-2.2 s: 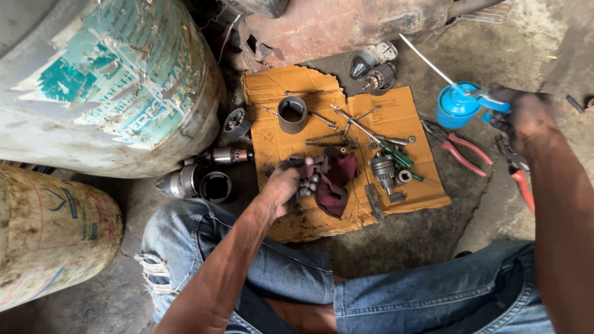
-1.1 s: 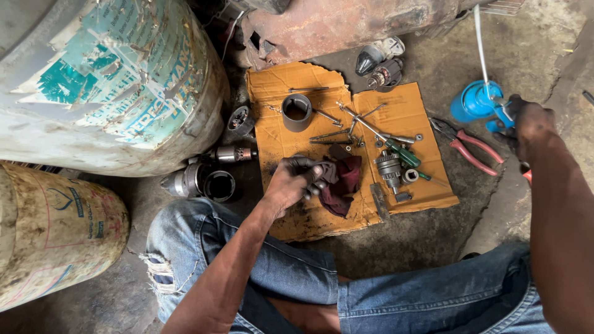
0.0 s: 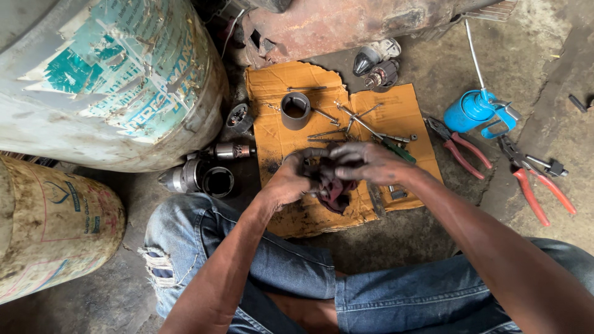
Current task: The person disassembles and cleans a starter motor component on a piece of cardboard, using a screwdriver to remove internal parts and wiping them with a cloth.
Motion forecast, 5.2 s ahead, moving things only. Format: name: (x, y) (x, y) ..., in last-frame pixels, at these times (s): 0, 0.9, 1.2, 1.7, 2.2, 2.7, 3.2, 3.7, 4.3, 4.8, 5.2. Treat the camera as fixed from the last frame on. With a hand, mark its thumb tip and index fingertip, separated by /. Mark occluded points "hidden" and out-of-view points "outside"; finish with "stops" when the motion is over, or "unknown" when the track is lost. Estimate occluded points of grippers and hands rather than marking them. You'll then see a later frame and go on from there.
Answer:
maroon cloth: (334, 188) (340, 177) (349, 183) (357, 182) (354, 188) (340, 190) (338, 197) (343, 198) (349, 186) (352, 183) (357, 181)
round metal starter motor housing: (312, 172) (315, 168) (312, 164) (300, 167) (302, 178) (302, 165) (305, 166) (312, 170) (307, 164) (307, 161) (315, 171)
left hand: (321, 188)/(327, 154) (320, 172)/(319, 144) (336, 180)/(321, 159) (310, 180)/(284, 145) (307, 174)/(298, 173) (298, 151)/(310, 147) (299, 154)/(319, 149) (310, 156)/(325, 158) (301, 151)/(320, 148) (300, 150)/(320, 146) (309, 160)/(328, 156)
right hand: (338, 176)/(336, 161) (354, 155)/(352, 152) (363, 150)/(351, 146) (364, 150)/(357, 146) (355, 161)/(354, 155) (326, 184)/(322, 176) (336, 175)/(333, 169) (337, 165)/(335, 161) (346, 159)/(343, 156) (357, 152)/(352, 151) (358, 151)/(347, 143)

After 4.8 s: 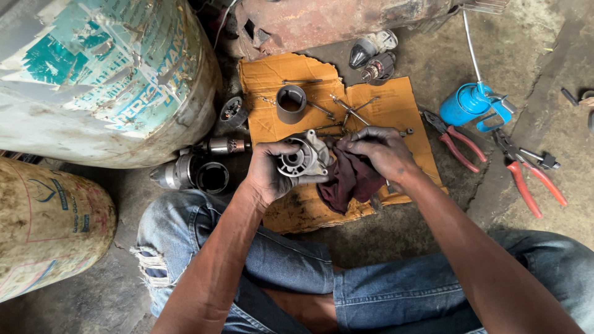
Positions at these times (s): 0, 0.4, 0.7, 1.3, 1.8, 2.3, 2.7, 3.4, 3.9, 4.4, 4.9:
maroon cloth: (347, 178) (352, 176) (352, 174) (341, 192) (340, 191) (338, 191) (340, 193) (345, 190) (335, 198) (325, 198) (326, 200)
round metal starter motor housing: (302, 157) (310, 166) (306, 163) (305, 164) (310, 168) (305, 168) (307, 172) (309, 173) (305, 173) (304, 154) (295, 156)
left hand: (294, 145)/(315, 141) (303, 155)/(323, 151) (298, 151)/(321, 145) (300, 151)/(322, 150) (303, 155)/(323, 154) (299, 154)/(319, 152) (306, 160)/(321, 157) (308, 163)/(318, 161) (302, 156)/(318, 157) (306, 141)/(314, 159) (272, 133)/(308, 139)
right hand: (351, 147)/(347, 146) (353, 146)/(342, 138) (358, 143)/(345, 133) (330, 166)/(333, 150) (327, 153)/(330, 148) (327, 159)/(325, 152) (322, 165)/(329, 151) (331, 165)/(338, 137) (321, 173)/(324, 159) (317, 168)/(317, 164) (308, 174)/(314, 166)

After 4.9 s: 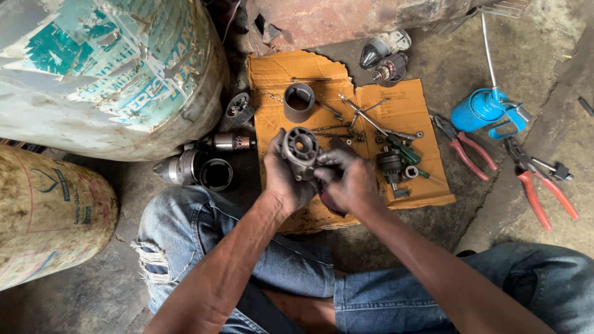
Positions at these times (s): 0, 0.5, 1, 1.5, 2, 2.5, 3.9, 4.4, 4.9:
maroon cloth: (331, 199) (333, 198) (334, 195) (333, 198) (334, 200) (330, 198) (329, 186) stops
left hand: (278, 128)/(315, 136) (284, 133)/(316, 141) (282, 132)/(317, 135) (277, 135)/(319, 135) (280, 133)/(320, 137) (277, 133)/(325, 141) (272, 137)/(306, 135) (272, 141)/(306, 140) (272, 144)/(307, 141)
right hand: (314, 171)/(320, 164) (327, 163)/(329, 151) (327, 160)/(329, 151) (320, 164)/(323, 160) (326, 175)/(325, 167) (330, 180)/(326, 172) (313, 171)/(320, 168) stops

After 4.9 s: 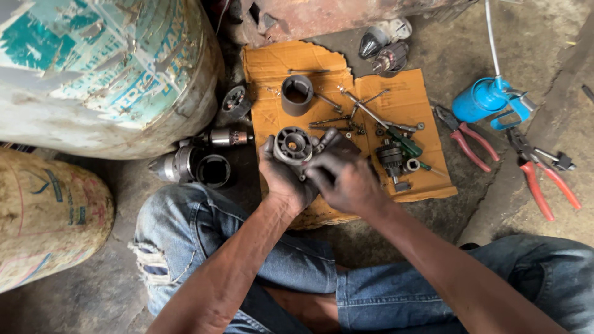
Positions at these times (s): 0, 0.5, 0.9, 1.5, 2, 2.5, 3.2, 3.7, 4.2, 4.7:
maroon cloth: (327, 180) (331, 191) (336, 195) (336, 196) (340, 193) (331, 198) (333, 202) (330, 200) (342, 189) (344, 186)
round metal starter motor housing: (294, 148) (296, 148) (294, 150) (300, 151) (298, 150) (315, 151) (317, 151) (317, 159) (324, 162) (318, 159)
left hand: (268, 140)/(304, 136) (272, 136)/(306, 132) (271, 137)/(305, 135) (278, 137)/(312, 138) (273, 134)/(313, 137) (301, 139)/(326, 149) (303, 134)/(336, 142) (306, 133)/(326, 149) (301, 131)/(344, 150) (311, 132)/(325, 142)
right hand: (311, 167)/(316, 167) (311, 169)/(312, 165) (325, 169)/(326, 163) (323, 173)/(326, 161) (330, 171)/(328, 159) (312, 172)/(308, 166) (316, 173)/(314, 164) (321, 178)/(321, 170) (340, 147)/(335, 135) (348, 167)/(341, 138)

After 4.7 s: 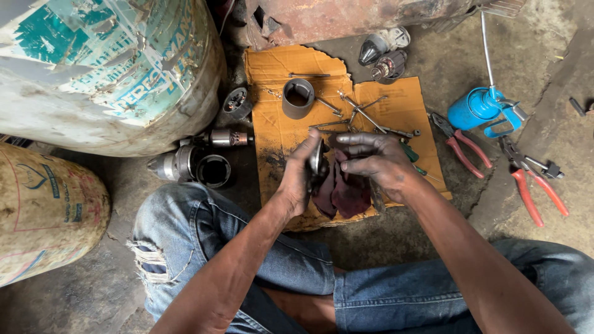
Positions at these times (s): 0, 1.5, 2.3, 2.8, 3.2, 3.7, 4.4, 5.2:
maroon cloth: (342, 189) (348, 185) (343, 198) (335, 197) (339, 188) (320, 191) (318, 196) (325, 187)
round metal starter motor housing: (316, 161) (314, 157) (317, 183) (312, 180) (317, 181) (314, 178) (312, 180) (309, 187)
left hand: (311, 134)/(324, 145) (331, 173)/(306, 148) (303, 142)/(331, 152) (297, 140)/(327, 148) (304, 141)/(323, 147) (303, 133)/(312, 150) (305, 137)/(311, 162) (324, 149)/(332, 164)
right hand: (346, 170)/(340, 141) (351, 145)/(344, 136) (323, 180)/(328, 158) (317, 185)/(323, 156) (337, 153)/(336, 142) (325, 199)/(324, 145) (331, 203)/(320, 155) (306, 218)/(318, 159)

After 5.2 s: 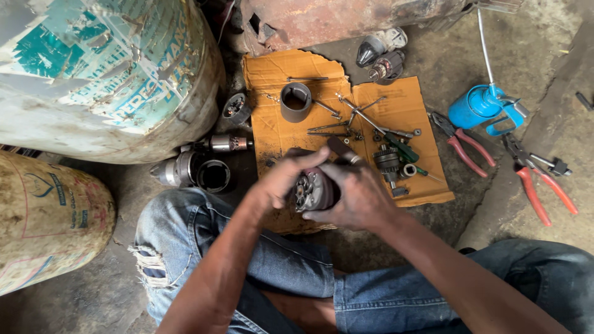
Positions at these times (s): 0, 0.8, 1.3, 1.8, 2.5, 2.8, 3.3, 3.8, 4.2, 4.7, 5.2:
maroon cloth: (326, 189) (316, 203) (311, 194) (323, 196) (331, 206) (315, 181) (317, 184) (312, 187) (311, 192) (331, 205) (331, 206)
round metal starter motor housing: (310, 189) (319, 171) (301, 178) (294, 176) (309, 183) (300, 177) (304, 182) (289, 175) (293, 166) (309, 189) (310, 194)
left hand: (323, 152)/(332, 166) (301, 125)/(326, 150) (300, 147)/(309, 158) (286, 137)/(294, 153) (292, 137)/(315, 155) (286, 132)/(305, 153) (292, 134)/(304, 161) (268, 127)/(291, 149) (273, 132)/(298, 144) (300, 133)/(327, 158) (296, 139)/(317, 153)
right hand: (308, 220)/(318, 162) (315, 190)/(327, 142) (321, 202)/(305, 165) (321, 181)/(317, 175) (309, 182)/(312, 175) (307, 196)/(309, 187) (303, 190)/(307, 182) (307, 202)/(309, 196) (297, 189)/(301, 182) (317, 174)/(319, 159) (317, 186)/(315, 176)

